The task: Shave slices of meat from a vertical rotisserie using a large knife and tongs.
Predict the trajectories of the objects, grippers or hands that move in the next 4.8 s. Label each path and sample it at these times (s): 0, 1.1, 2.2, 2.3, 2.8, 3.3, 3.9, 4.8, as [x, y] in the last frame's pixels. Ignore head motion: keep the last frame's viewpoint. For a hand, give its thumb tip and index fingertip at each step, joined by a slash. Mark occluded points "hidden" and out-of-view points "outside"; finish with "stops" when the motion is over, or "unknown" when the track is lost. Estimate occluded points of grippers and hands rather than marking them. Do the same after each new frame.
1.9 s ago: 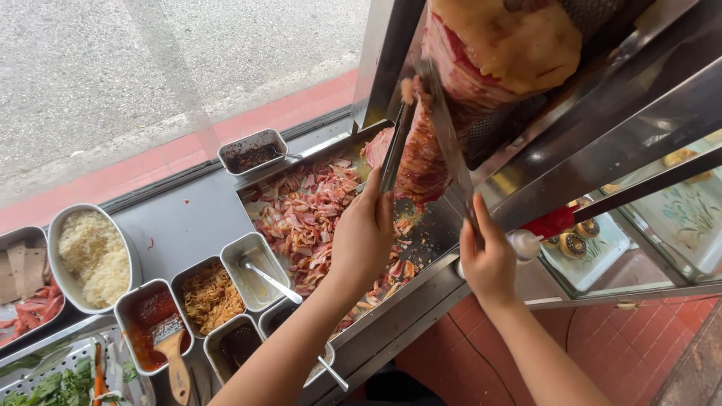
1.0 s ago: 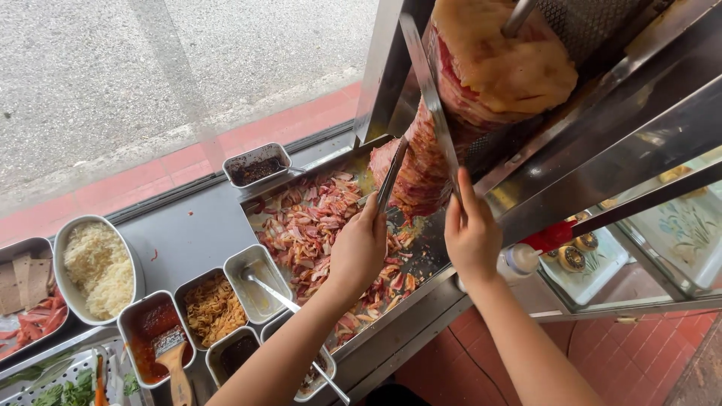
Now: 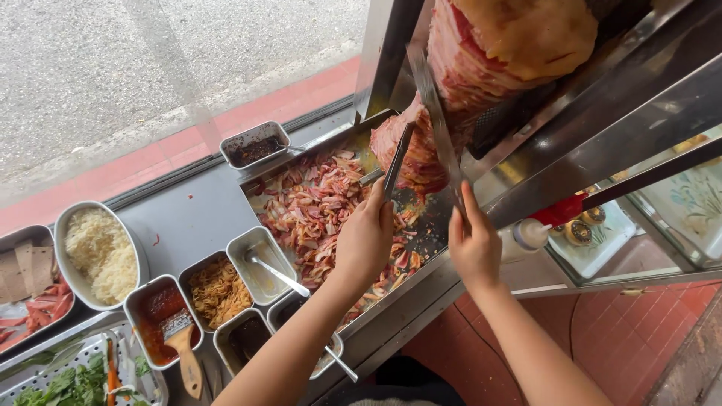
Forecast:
long carving knife: [440, 135] [433, 189] [410, 165] [403, 140] [399, 162] [391, 223] [401, 198] [398, 228]
metal tongs: [396, 164] [368, 189] [366, 190] [367, 190] [364, 195] [337, 213] [386, 260] [358, 254]
shaved meat slice: hidden hidden [384, 140] [384, 143] [375, 155] [344, 177] hidden hidden
left hand: [390, 205]/[381, 180] [363, 217]/[364, 210] [358, 219]/[358, 209] [359, 219]/[358, 209] [358, 219]/[357, 209] [334, 238]/[327, 233] [369, 283]/[367, 285] [358, 257]/[354, 265]
right hand: [454, 211]/[463, 184] [445, 257]/[453, 229] [421, 229]/[427, 199] [416, 207]/[421, 174] [410, 226]/[415, 193] [416, 280]/[412, 248] [420, 263]/[415, 249] [432, 275]/[423, 260]

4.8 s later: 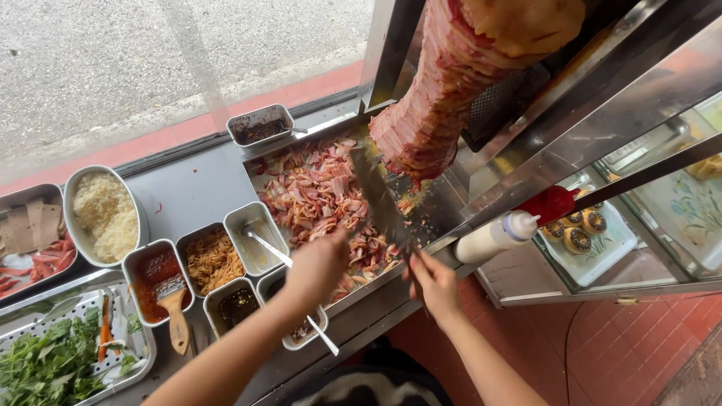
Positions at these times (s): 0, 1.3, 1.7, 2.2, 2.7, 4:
long carving knife: [386, 214] [474, 33] [474, 35] [475, 52] [477, 67] [462, 104]
metal tongs: [344, 235] [411, 115] [411, 116] [412, 112] [414, 114] [408, 132]
left hand: [344, 237]/[339, 245] [404, 162]/[393, 142] [403, 163]/[393, 140] [404, 161]/[394, 138] [405, 161]/[395, 138] [406, 173]/[393, 150]
right hand: [414, 261]/[407, 248] [494, 130]/[507, 94] [493, 123]/[505, 91] [493, 131]/[504, 99] [494, 143]/[505, 114] [484, 182]/[493, 157]

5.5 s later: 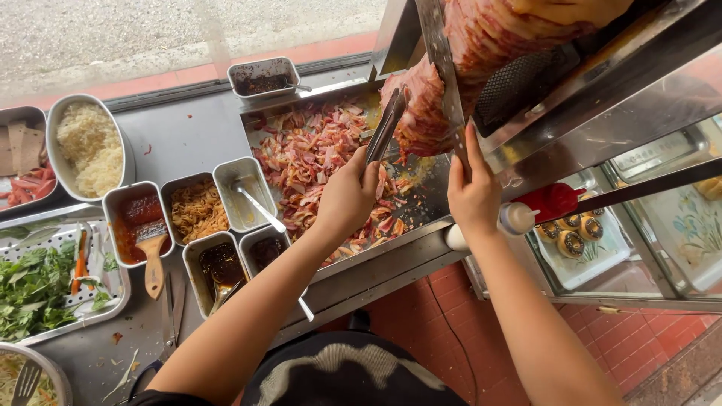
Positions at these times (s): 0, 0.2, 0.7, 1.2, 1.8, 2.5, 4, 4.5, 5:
long carving knife: [448, 85] [449, 141] [444, 152] [436, 151] [415, 119] [422, 167] [410, 185] [452, 164] [414, 176]
metal tongs: [384, 130] [365, 139] [368, 163] [366, 163] [367, 157] [367, 153] [363, 190] [385, 180] [365, 167]
rotisserie meat stack: [476, 54] [476, 54] [476, 54] [476, 54] [476, 54] [476, 54] [476, 54] [459, 71] [458, 69]
left hand: [380, 164]/[372, 147] [364, 170]/[363, 162] [357, 185]/[359, 181] [361, 184]/[363, 177] [357, 183]/[359, 177] [354, 181]/[357, 174] [362, 219]/[355, 200] [376, 213]/[376, 196] [349, 197]/[353, 182]
right hand: [453, 161]/[467, 128] [457, 216]/[469, 189] [451, 222]/[463, 194] [445, 220]/[454, 193] [430, 186]/[436, 154] [447, 229]/[448, 198] [429, 255]/[438, 225] [473, 236]/[481, 204] [434, 241]/[436, 210]

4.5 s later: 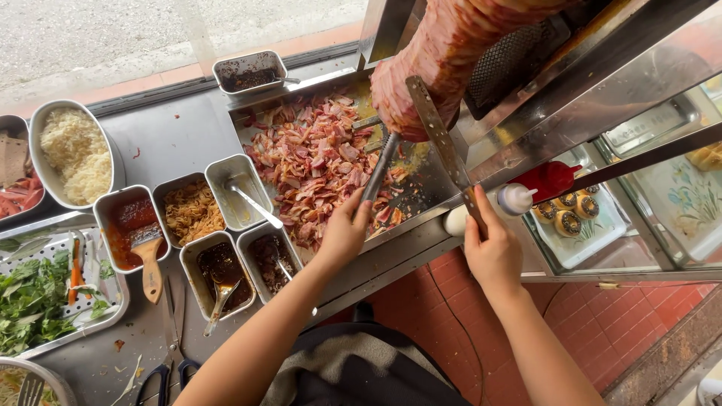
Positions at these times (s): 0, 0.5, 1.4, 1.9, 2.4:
long carving knife: [446, 150] [408, 164] [389, 182] [508, 80] outside
metal tongs: [379, 170] [358, 158] [309, 192] [403, 105] [417, 81]
rotisserie meat stack: [447, 54] [444, 52] [472, 24] stops
left hand: [372, 204]/[371, 187] [344, 190]/[347, 175] [298, 227]/[299, 198] [402, 156]/[386, 129] [413, 130]/[397, 108]
right hand: [471, 220]/[476, 188] [432, 228]/[432, 197] [412, 241]/[416, 209] [502, 191]/[523, 159] [512, 97]/[527, 54]

